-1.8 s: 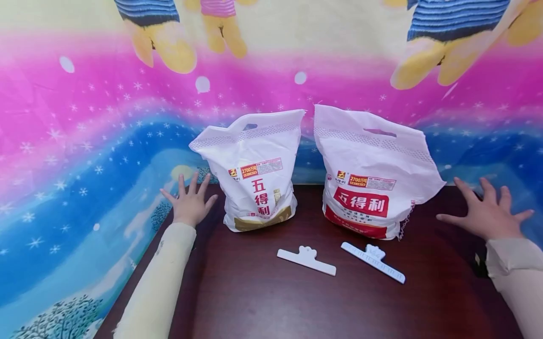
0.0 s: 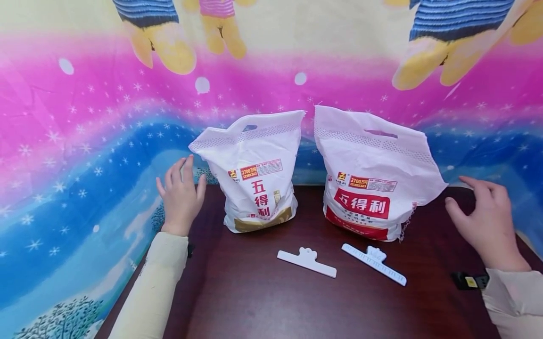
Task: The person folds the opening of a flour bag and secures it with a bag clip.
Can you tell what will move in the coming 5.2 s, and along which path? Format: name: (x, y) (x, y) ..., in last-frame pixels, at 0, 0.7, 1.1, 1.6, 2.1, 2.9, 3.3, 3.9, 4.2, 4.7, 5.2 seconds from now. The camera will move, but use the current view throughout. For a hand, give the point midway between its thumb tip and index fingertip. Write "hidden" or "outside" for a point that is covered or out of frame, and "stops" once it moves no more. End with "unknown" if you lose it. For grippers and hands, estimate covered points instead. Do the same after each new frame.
left hand: (199, 166) (199, 152) (205, 147) (216, 143) (229, 140) (247, 136) (255, 134) (264, 129) (269, 125) (276, 123) (279, 123)
right hand: (463, 189) (458, 182) (447, 183) (423, 181) (397, 176) (364, 172) (352, 168) (334, 167) (325, 165) (315, 160) (309, 155)

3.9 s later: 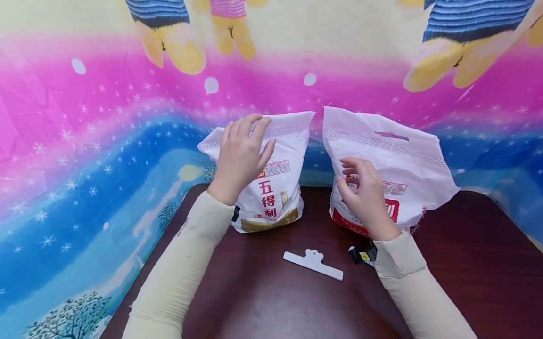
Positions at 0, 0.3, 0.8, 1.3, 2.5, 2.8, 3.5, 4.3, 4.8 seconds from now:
left hand: (273, 130) (278, 126) (285, 124) (288, 124) (289, 120) (288, 119) (281, 119) (274, 123) (276, 128)
right hand: (342, 169) (334, 167) (324, 162) (317, 157) (308, 144) (307, 144) (307, 148) (310, 152) (312, 151)

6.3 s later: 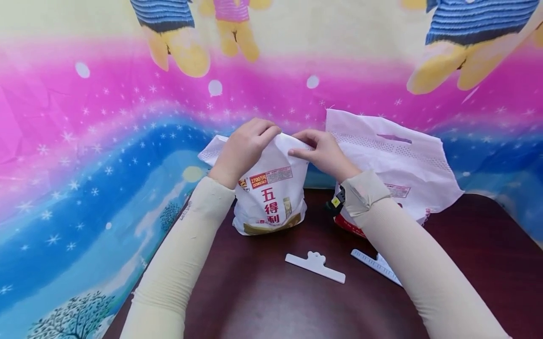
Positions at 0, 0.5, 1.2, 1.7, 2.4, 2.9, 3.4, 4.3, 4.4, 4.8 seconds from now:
right hand: (291, 145) (292, 145) (294, 145) (293, 144) (284, 139) (284, 140) (290, 143) (302, 150) stops

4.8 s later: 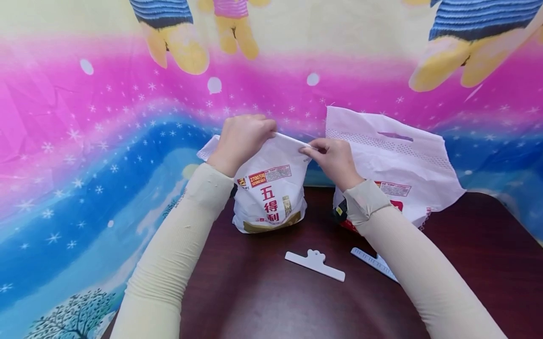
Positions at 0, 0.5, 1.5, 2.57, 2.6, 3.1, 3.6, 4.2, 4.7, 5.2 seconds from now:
right hand: (305, 151) (304, 149) (304, 150) (308, 148) (309, 148) (314, 153) (319, 161) (322, 177) (318, 194) (315, 209)

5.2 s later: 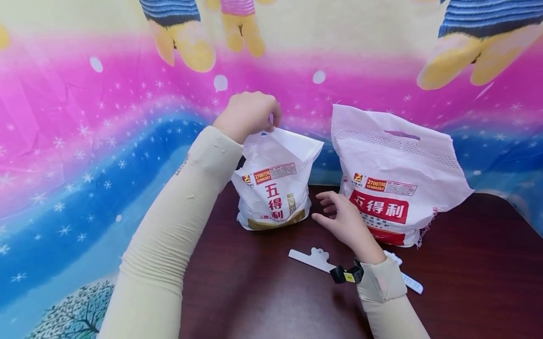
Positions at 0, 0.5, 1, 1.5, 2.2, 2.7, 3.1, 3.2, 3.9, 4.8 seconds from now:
right hand: (319, 208) (318, 223) (319, 234) (317, 244) (315, 254) (317, 257) (316, 256) (315, 256) (315, 256) (309, 256)

